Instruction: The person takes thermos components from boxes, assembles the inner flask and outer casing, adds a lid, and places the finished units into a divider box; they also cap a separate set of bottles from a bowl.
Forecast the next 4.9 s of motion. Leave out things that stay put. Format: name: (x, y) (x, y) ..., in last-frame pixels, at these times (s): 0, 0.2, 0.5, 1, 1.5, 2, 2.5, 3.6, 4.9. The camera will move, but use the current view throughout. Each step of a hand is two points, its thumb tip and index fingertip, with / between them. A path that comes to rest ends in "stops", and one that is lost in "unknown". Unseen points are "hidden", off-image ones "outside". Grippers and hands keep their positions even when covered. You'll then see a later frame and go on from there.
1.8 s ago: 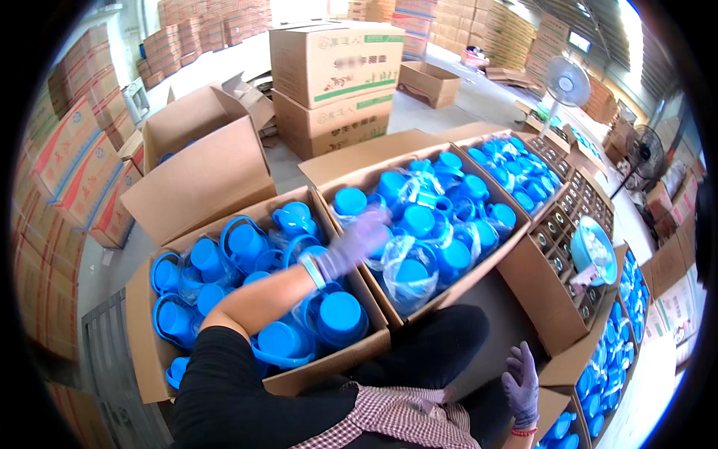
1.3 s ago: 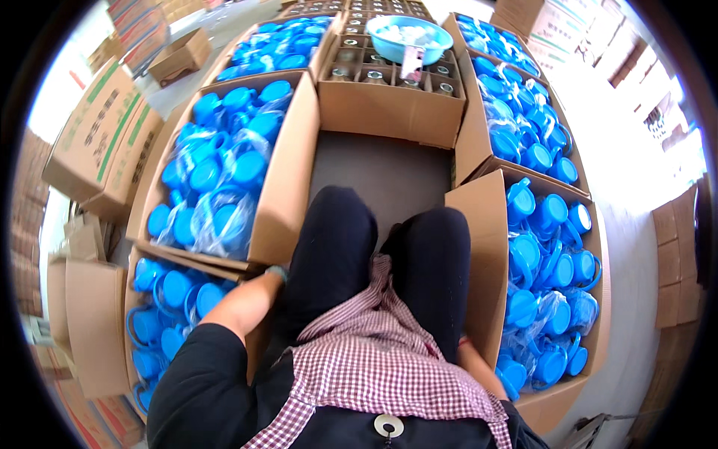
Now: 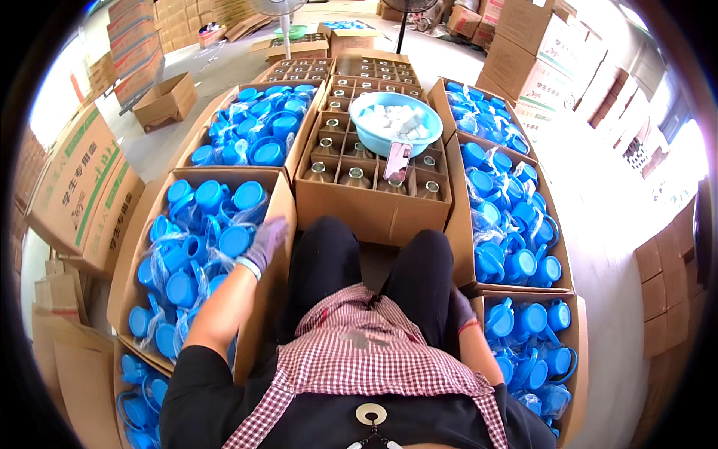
light blue plastic bowl: (395, 123) (395, 123) (395, 123) (391, 116) (382, 87) stops
smartphone: (397, 161) (397, 161) (397, 161) (403, 157) (422, 151) (416, 128) (417, 138) (427, 155) (397, 126)
divider box of glass flasks: (374, 185) (374, 185) (374, 185) (374, 185) (374, 185) (370, 180) (372, 189) (367, 201) (373, 201)
left hand: (282, 225)/(286, 223) (281, 208)/(279, 198) (331, 199)/(325, 187) (377, 135)/(377, 145) (362, 96)/(361, 109) (342, 122)/(327, 115) (344, 131)/(329, 125) (289, 208)/(277, 204) (351, 136)/(343, 119)
right hand: (445, 288)/(437, 285) (446, 240)/(444, 238) (415, 194)/(417, 189) (404, 176)/(404, 171) (424, 172)/(425, 167) (418, 130)/(420, 133) (423, 142)/(425, 145) (435, 157)/(431, 153) (403, 138)/(400, 138)

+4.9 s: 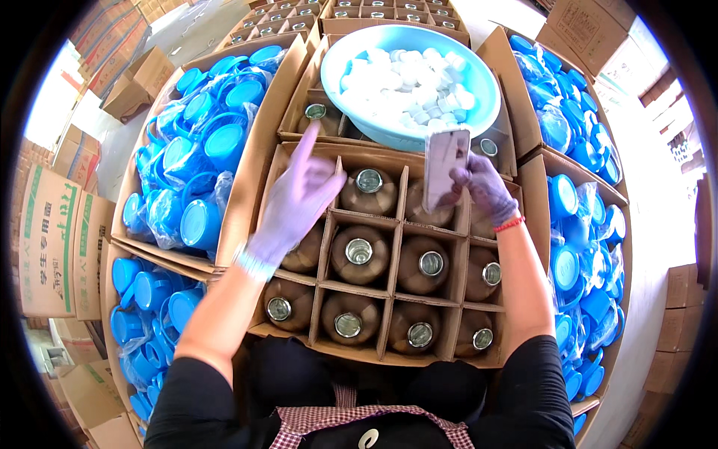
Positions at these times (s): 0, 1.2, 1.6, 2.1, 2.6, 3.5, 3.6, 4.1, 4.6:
light blue plastic bowl: (409, 86) (288, 170) (314, 267) (268, 296) (365, 99) (432, 60) (435, 62) (432, 89) (432, 89)
smartphone: (445, 168) (368, 257) (356, 366) (340, 361) (439, 131) (451, 107) (446, 106) stops
white plastic stopper: hidden hidden hidden hidden hidden (392, 168) (392, 168) (390, 167) (360, 178)
left hand: (337, 185)/(320, 139) (181, 138)/(182, 85) (215, 176)/(231, 111) (108, 229)/(116, 166) (258, 101)/(259, 91) (404, 68)/(379, 45) (399, 74)/(381, 53) (383, 181)/(373, 161) (365, 187)/(355, 163)
right hand: (453, 169)/(447, 161) (389, 225)/(366, 239) (365, 349)/(362, 362) (343, 344)/(345, 357) (449, 121)/(447, 128) (451, 110)/(449, 107) (446, 107)/(444, 104) (441, 147)/(451, 131) (432, 199)/(439, 182)

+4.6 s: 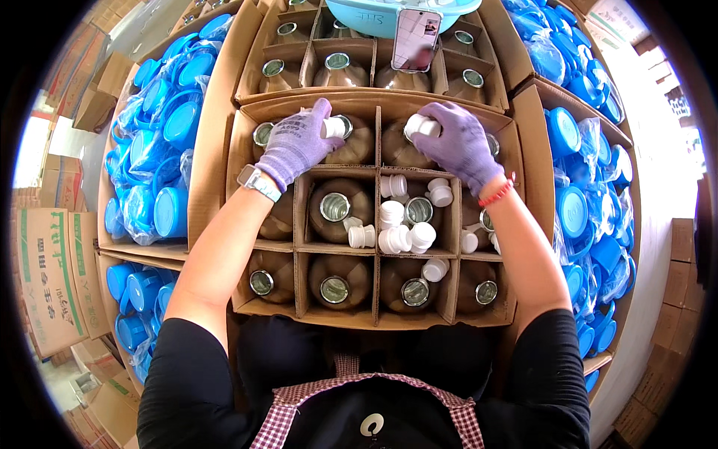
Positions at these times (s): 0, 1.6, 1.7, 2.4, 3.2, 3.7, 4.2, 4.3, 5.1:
white plastic stopper: hidden (392, 239) (380, 234) (347, 210) (335, 212) stops
white plastic stopper: hidden hidden hidden hidden (451, 193) (409, 218) (414, 217) (415, 217) (424, 216)
white plastic stopper: hidden hidden hidden hidden hidden (252, 117) (268, 125) (266, 134) (266, 134)
white plastic stopper: hidden hidden hidden hidden hidden hidden hidden (405, 251) (417, 299)
white plastic stopper: hidden hidden hidden hidden hidden (360, 237) (360, 237) (360, 237) (271, 192)
left hand: (340, 137)/(325, 112) (390, 239)/(384, 214) (378, 233)/(374, 209) (363, 211)/(345, 185) (396, 199)/(402, 189) (264, 121)/(247, 103) (286, 139)/(269, 112) (300, 136)/(279, 108) (289, 202)/(275, 180)
right hand: (415, 141)/(423, 121) (464, 159)/(480, 136) (460, 171)/(475, 145) (484, 212)/(502, 198) (449, 190)/(457, 184) (398, 225)/(415, 198) (393, 236)/(393, 220) (397, 270)/(403, 240) (454, 246)/(467, 241)

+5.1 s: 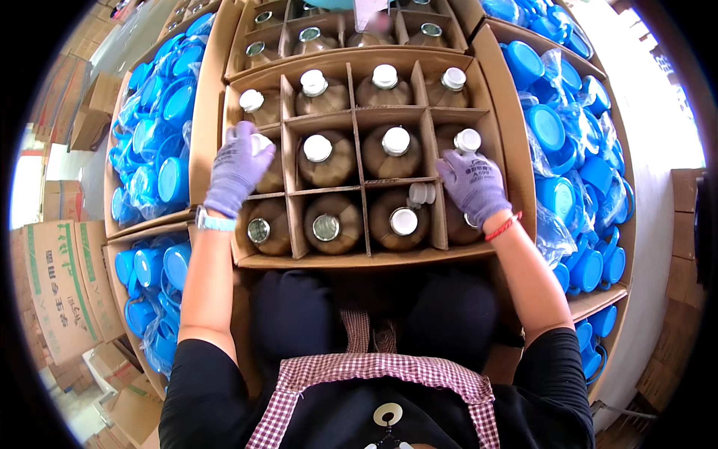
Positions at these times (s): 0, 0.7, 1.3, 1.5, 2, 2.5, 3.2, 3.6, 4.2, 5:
white plastic stopper: (258, 145) (249, 162) stops
white plastic stopper: (480, 165) (480, 165) (473, 158) (486, 162) (325, 229) (335, 221) (318, 239) stops
white plastic stopper: (422, 193) (422, 193) (393, 195) (381, 197) hidden hidden hidden (252, 242) stops
left hand: (274, 152)/(261, 136) (347, 161)/(338, 137) (420, 202)/(419, 202) (387, 212)/(382, 187) (266, 242)/(261, 231) (257, 239)/(247, 224) (294, 205)/(277, 190) (233, 369)/(209, 358) (177, 403)/(172, 403) (169, 344)/(166, 334)
right hand: (432, 167)/(444, 163) (456, 215)/(474, 190) (477, 167)/(480, 162) (488, 165)/(497, 150) (334, 236)/(320, 216) (347, 244)/(324, 197) (355, 285)/(339, 258) (375, 258)/(367, 233) (366, 295)/(356, 268) (369, 305)/(368, 280)

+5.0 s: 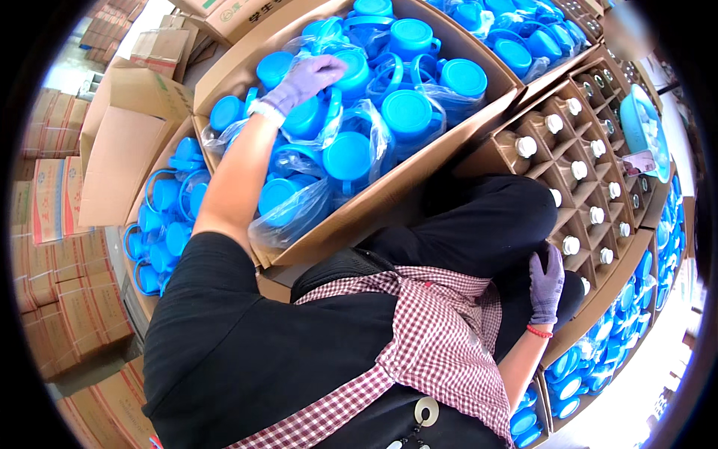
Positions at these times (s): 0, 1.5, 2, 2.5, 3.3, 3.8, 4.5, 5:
blue thermos casing body with handle: (289, 204) (280, 218) (284, 220) outside (561, 291) (528, 421) (553, 360) (529, 387)
blue thermos shoulder top: hidden hidden (273, 202) hidden (535, 295) (548, 391) (610, 307) (586, 342)
blue thermos cup lid: (279, 199) (272, 202) (266, 190) hidden (526, 446) hidden (573, 383) (573, 383)
clear plastic bag: (286, 221) (298, 211) (288, 223) hidden outside (508, 437) (540, 376) (511, 394)
left hand: (342, 77)/(346, 70) (303, 242)/(300, 210) (272, 219)/(272, 207) unknown
right hand: (535, 257)/(546, 245) (533, 261)/(544, 244) (533, 266)/(541, 249) (584, 343)/(635, 290) outside/(584, 448) unknown

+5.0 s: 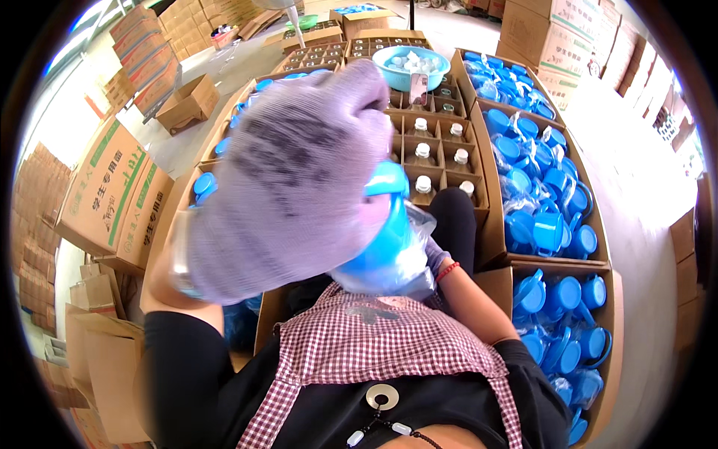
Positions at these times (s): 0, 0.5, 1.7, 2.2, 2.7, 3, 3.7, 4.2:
blue thermos casing body with handle: (381, 247) (391, 232) (381, 205) (381, 188) (380, 179) stops
blue thermos shoulder top: (384, 191) (413, 169) (383, 164) (383, 150) (381, 146) (382, 145) (329, 133) (341, 97)
clear plastic bag: (395, 267) (392, 282) (414, 244) (388, 228) (386, 219) (388, 225) stops
silver glass inner flask: hidden hidden (411, 166) (411, 166) (411, 166) (411, 166) (414, 170) (402, 89)
left hand: (373, 169)/(368, 140) (406, 245)/(399, 239) (357, 168)/(355, 168) (346, 164)/(354, 156) (333, 148)/(349, 158) (332, 131)/(343, 130) (297, 119)/(320, 117) (311, 92)/(364, 91)
right hand: (389, 236)/(372, 226) (480, 169)/(479, 164) (417, 166)/(409, 165) (413, 170)/(407, 159) (427, 157)/(414, 144) (432, 145)/(416, 139) (417, 166)/(422, 141) outside

